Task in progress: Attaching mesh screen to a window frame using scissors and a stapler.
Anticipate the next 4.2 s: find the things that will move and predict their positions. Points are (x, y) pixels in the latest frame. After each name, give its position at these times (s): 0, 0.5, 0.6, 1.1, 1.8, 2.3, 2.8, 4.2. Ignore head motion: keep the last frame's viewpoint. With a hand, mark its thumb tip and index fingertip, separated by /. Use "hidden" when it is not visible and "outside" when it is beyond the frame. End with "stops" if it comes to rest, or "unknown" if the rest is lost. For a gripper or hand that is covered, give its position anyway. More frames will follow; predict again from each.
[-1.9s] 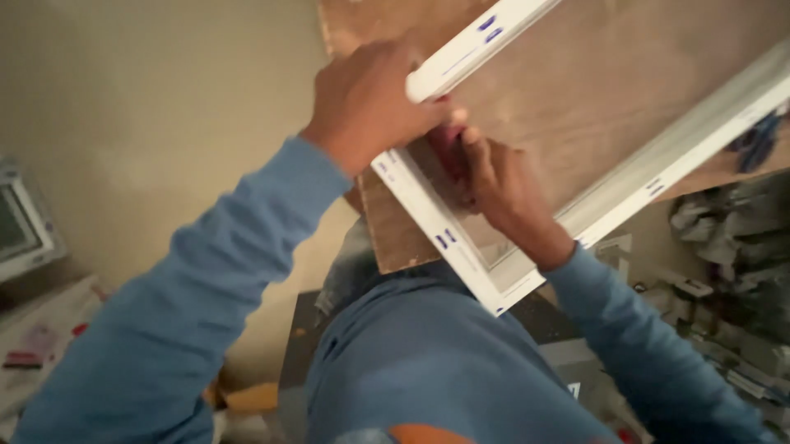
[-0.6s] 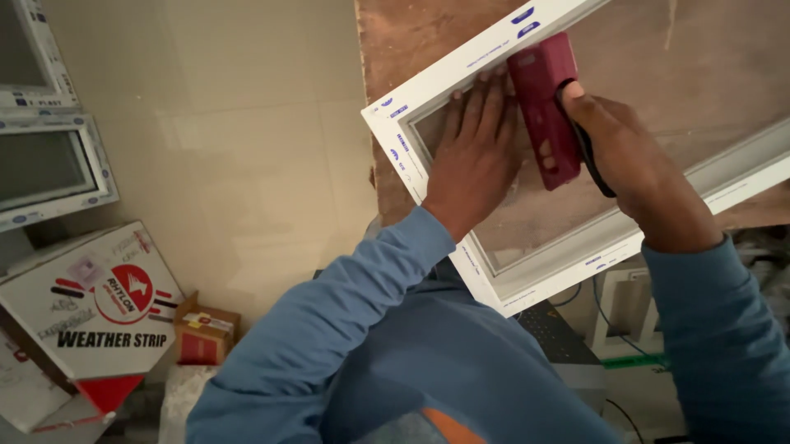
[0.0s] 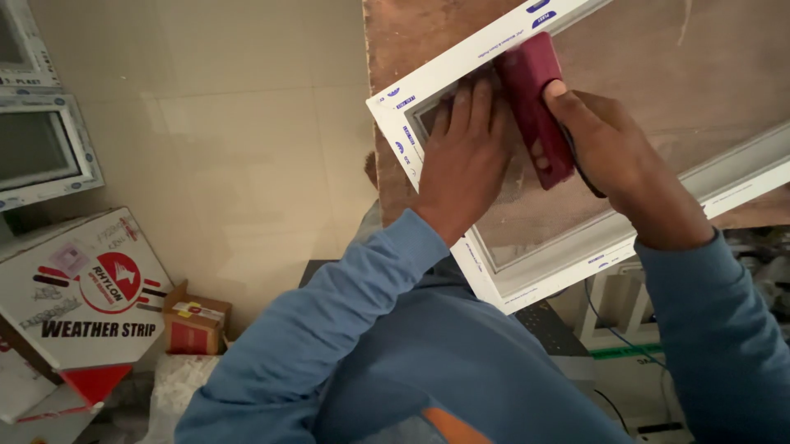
maroon staple gun with black lever: (538, 109) (530, 116) (531, 114) (533, 112) (531, 105) (532, 104) (533, 120) (560, 87)
left hand: (501, 148)/(497, 96) (483, 139)/(486, 93) (483, 139)/(486, 93) (477, 146)/(483, 94) (483, 149)/(483, 95) (482, 150)/(482, 98) (557, 51)/(523, 46) (500, 109)/(486, 64)
right hand: (560, 89)/(539, 115) (554, 90)/(541, 128) (556, 86)/(540, 127) (555, 84)/(533, 126) (558, 84)/(537, 134) (562, 83)/(536, 135) (555, 77)/(532, 130) (597, 56)/(571, 107)

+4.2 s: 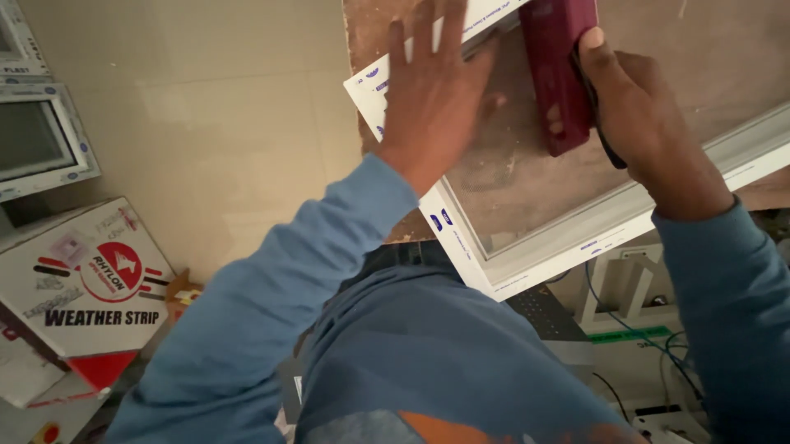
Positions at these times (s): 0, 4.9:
maroon staple gun with black lever: (560, 72) (634, 64)
right hand: (599, 38)/(571, 93) (653, 74)/(697, 29)

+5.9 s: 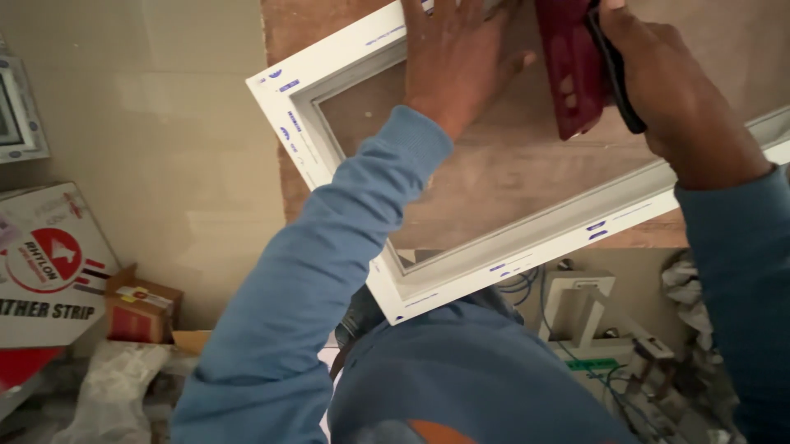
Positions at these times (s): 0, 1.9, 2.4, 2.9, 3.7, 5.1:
maroon staple gun with black lever: (573, 59) (591, 32) (628, 12) (636, 14) outside (642, 14)
left hand: (528, 57)/outside outside unknown
right hand: (615, 0)/(588, 79) outside/(591, 63) outside/(626, 30) outside/(636, 30) outside/(647, 33) outside/(644, 29)

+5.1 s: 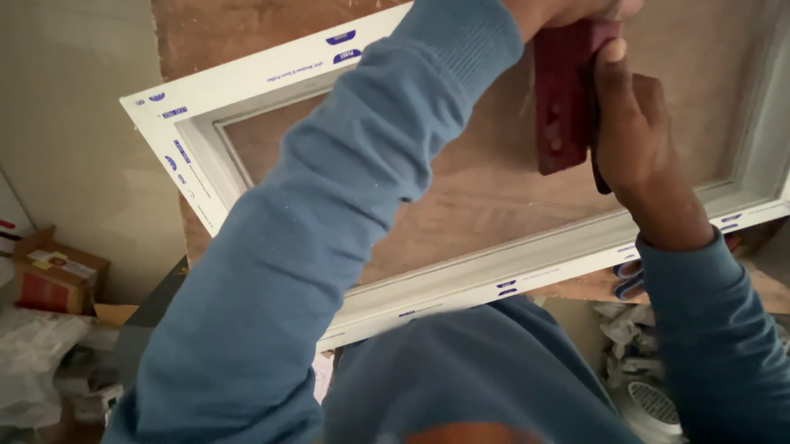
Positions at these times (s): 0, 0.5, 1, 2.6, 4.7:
maroon staple gun with black lever: (568, 91) (574, 89) (635, 76) (639, 87) (718, 75)
right hand: (621, 47)/(571, 104) (622, 72)/(568, 120) (706, 35)/(630, 64) (712, 37)/(644, 68) outside/(724, 45)

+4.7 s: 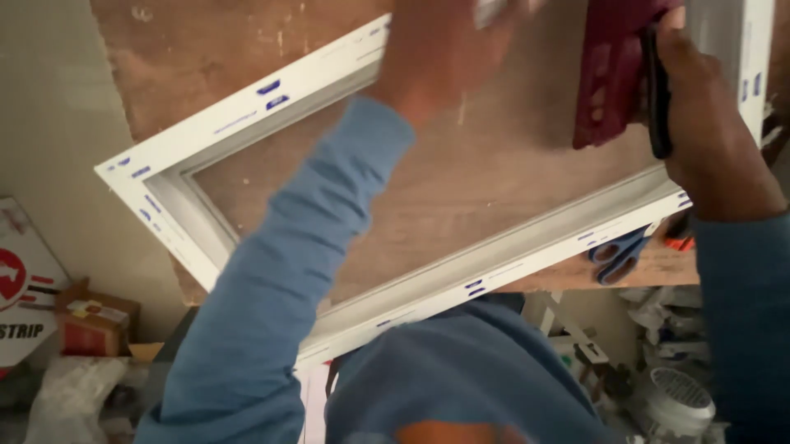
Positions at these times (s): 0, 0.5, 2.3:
maroon staple gun with black lever: (614, 69) (627, 54) (601, 53)
left hand: outside/(490, 2) (568, 49)/outside outside
right hand: (671, 25)/(618, 41) (678, 5)/(629, 59) (640, 7)/(615, 76)

